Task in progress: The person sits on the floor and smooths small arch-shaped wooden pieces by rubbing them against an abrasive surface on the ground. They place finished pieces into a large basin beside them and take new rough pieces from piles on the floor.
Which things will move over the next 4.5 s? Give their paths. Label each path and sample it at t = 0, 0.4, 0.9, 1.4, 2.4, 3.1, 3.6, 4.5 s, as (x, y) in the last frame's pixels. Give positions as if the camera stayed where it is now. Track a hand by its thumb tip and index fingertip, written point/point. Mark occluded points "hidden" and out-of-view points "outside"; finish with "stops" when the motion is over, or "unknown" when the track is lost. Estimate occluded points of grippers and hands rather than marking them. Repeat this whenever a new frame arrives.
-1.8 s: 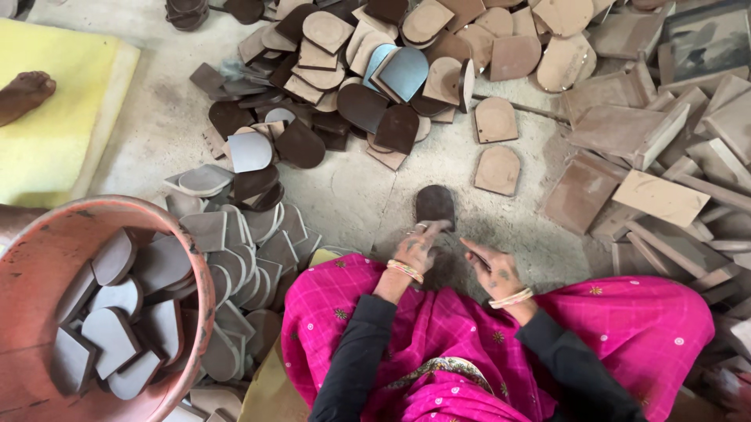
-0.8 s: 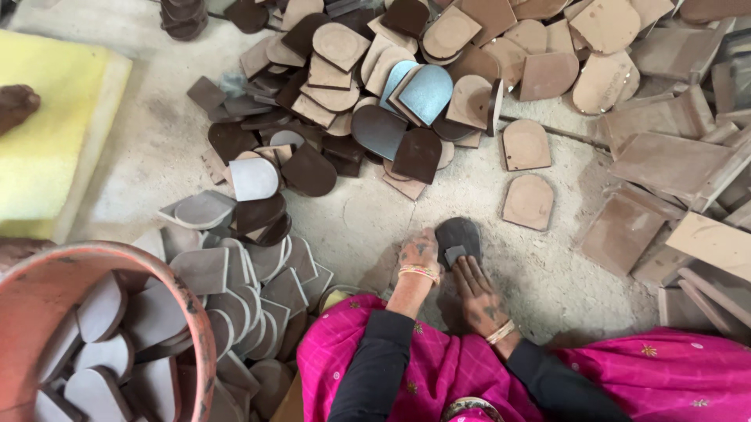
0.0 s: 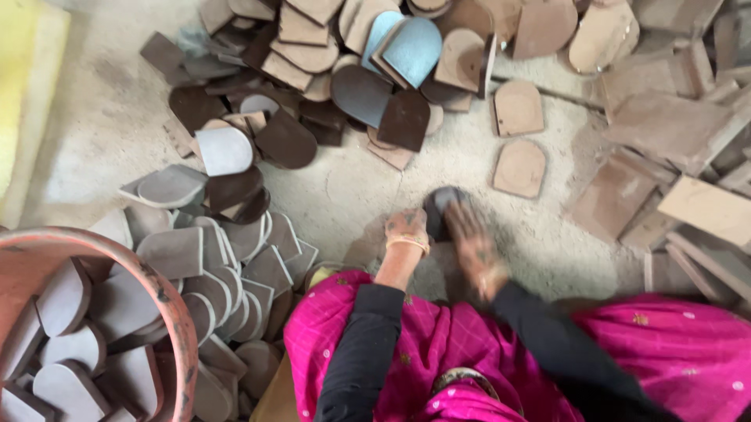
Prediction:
small grey sandpaper piece: (446, 199) (458, 188) (447, 209) (428, 185) (451, 191) (464, 197) (462, 191) (435, 195)
left hand: (424, 224)/(417, 219) (428, 242)/(420, 217) (430, 233)/(416, 222) (417, 235)/(416, 222) (420, 242)/(420, 231) (423, 240)/(422, 225) (420, 243)/(421, 225) (412, 242)/(411, 221)
right hand: (463, 244)/(451, 212) (467, 250)/(460, 211) (462, 237)/(449, 205) (455, 230)/(433, 202) (467, 229)/(455, 199) (466, 231)/(463, 200) (464, 233)/(460, 197) (457, 230)/(438, 202)

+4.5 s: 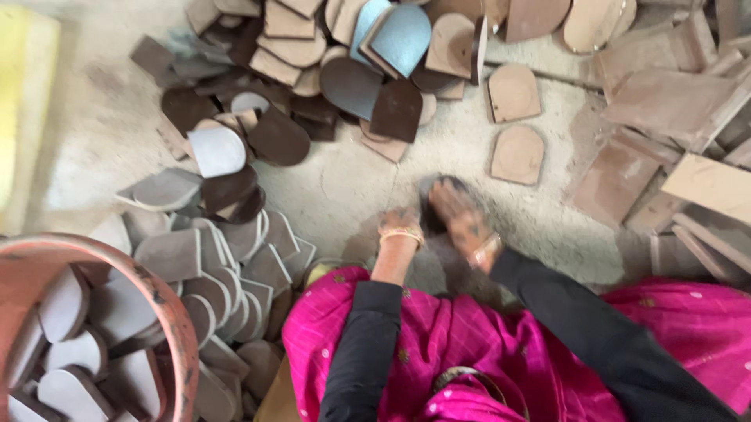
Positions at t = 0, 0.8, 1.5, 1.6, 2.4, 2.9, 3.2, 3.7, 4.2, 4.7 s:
small grey sandpaper piece: (432, 186) (454, 208) (436, 212) (433, 191) (425, 176) (457, 207) (432, 199) (446, 182) (456, 211) (445, 176)
left hand: (413, 236)/(411, 215) (431, 237)/(415, 214) (405, 207)/(401, 199) (402, 189)/(400, 183) (416, 204)/(405, 192) (431, 239)/(422, 222) (426, 253)/(425, 244) (414, 225)/(413, 217) (428, 239)/(422, 228) (417, 220)/(417, 218)
right hand: (456, 221)/(436, 194) (467, 228)/(456, 198) (453, 231)/(437, 206) (455, 228)/(437, 201) (453, 220)/(431, 195) (464, 235)/(460, 204) (447, 223)/(438, 195) (461, 230)/(450, 197) (471, 236)/(459, 206) (459, 231)/(445, 198)

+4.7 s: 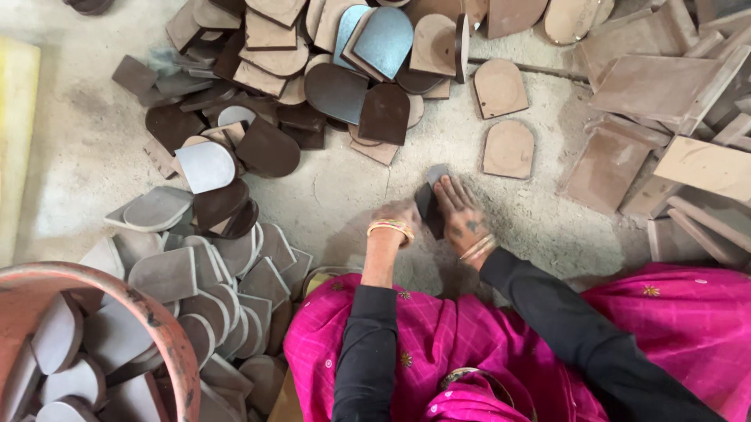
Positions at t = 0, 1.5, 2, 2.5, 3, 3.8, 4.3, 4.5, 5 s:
dark brown arch-shaped wooden piece: (432, 209) (442, 204) (452, 211) (439, 212) (443, 209) (437, 214) (435, 213) (441, 213) (443, 214)
small grey sandpaper piece: (438, 176) (431, 217) (447, 234) (451, 216) (422, 201) (439, 178) (425, 180) (446, 189) (456, 201)
left hand: (413, 221)/(413, 219) (411, 214)/(418, 180) (430, 225)/(464, 190) (408, 227)/(405, 213) (415, 231)/(409, 216) (420, 231)/(411, 213) (421, 238)/(412, 214) (427, 239)/(414, 212) (430, 240)/(415, 215)
right hand: (456, 230)/(439, 198) (461, 241)/(438, 215) (474, 262)/(458, 242) (476, 247)/(459, 224) (445, 231)/(426, 202) (452, 223)/(439, 189) (448, 221)/(433, 189) (468, 230)/(448, 201) (471, 239)/(460, 204)

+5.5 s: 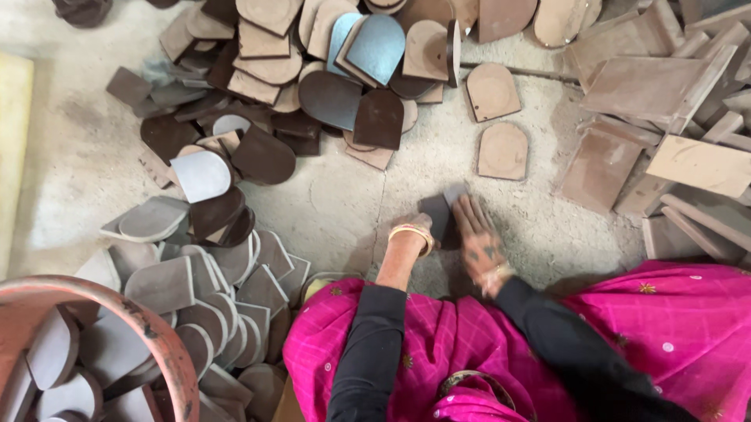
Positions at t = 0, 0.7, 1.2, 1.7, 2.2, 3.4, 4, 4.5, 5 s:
small grey sandpaper piece: (455, 193) (422, 226) (421, 208) (423, 195) (421, 197) (447, 186) (442, 228) (423, 196) (435, 229)
left hand: (439, 251)/(424, 233) (414, 210)/(400, 205) (410, 203)/(405, 200) (395, 195)/(388, 184) (383, 221)/(399, 191) (421, 230)/(412, 193) (406, 185)/(404, 192) (405, 193)/(405, 176) (409, 214)/(411, 180)
right hand: (469, 234)/(458, 200) (449, 249)/(426, 227) (448, 241)/(423, 219) (437, 231)/(428, 203) (449, 234)/(444, 205) (460, 236)/(452, 206) (462, 254)/(443, 226) (450, 239)/(431, 216) (462, 254)/(442, 229)

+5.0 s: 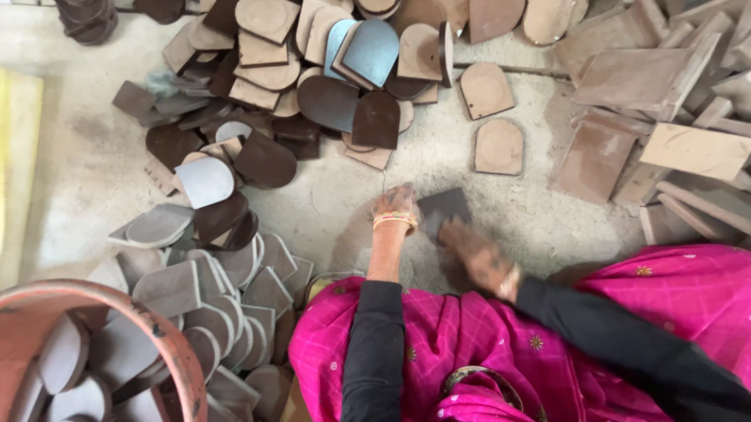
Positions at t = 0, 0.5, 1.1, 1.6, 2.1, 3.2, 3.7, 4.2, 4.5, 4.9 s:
dark brown arch-shaped wooden piece: (444, 215) (443, 224) (440, 224) (446, 220) (456, 227) (446, 229) (443, 225) (455, 222) (436, 226) (431, 230)
small grey sandpaper piece: (435, 226) (447, 194) (437, 196) (463, 206) (472, 207) (455, 217) (452, 213) (469, 211) (437, 216) (424, 216)
left hand: (409, 214)/(410, 180) (409, 224)/(408, 214) (398, 205)/(399, 192) (438, 229)/(408, 201) (454, 245)/(422, 210) (468, 219)/(470, 215) (460, 240)/(452, 222) (473, 238)/(465, 220) (465, 233)/(457, 218) (457, 237)/(446, 220)
right hand: (463, 250)/(442, 226) (469, 242)/(454, 212) (463, 243)/(442, 215) (483, 237)/(475, 213) (481, 231)/(476, 210) (486, 250)/(471, 227) (484, 246)/(468, 226) (498, 245)/(478, 220) (477, 246)/(457, 226) (470, 251)/(445, 227)

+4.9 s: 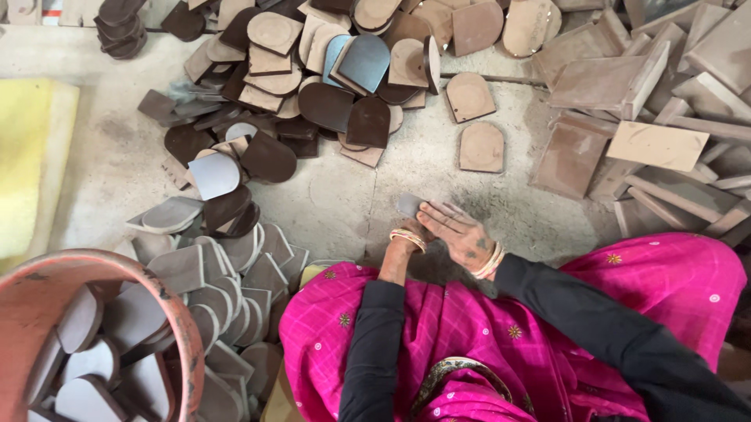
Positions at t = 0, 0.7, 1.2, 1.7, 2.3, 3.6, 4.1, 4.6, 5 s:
dark brown arch-shaped wooden piece: (422, 227) (437, 221) (452, 217) (435, 236) (445, 230) (437, 239) (431, 249) (431, 249) (437, 247)
small grey sandpaper piece: (410, 206) (443, 197) (471, 197) (436, 212) (416, 228) (433, 207) (426, 220) (424, 224) (435, 215)
left hand: (446, 234)/(436, 219) (450, 223)/(442, 214) (461, 225)/(453, 214) (441, 247)/(437, 232) (447, 241)/(442, 226) (443, 253)/(435, 229) (439, 261)/(436, 242) (439, 258)/(436, 244) (443, 258)/(441, 233)
right hand: (452, 239)/(428, 215) (473, 232)/(453, 205) (493, 221)/(482, 198) (466, 250)/(446, 218) (462, 251)/(437, 224) (467, 237)/(444, 206) (465, 252)/(440, 223) (459, 249)/(434, 226) (470, 244)/(449, 215)

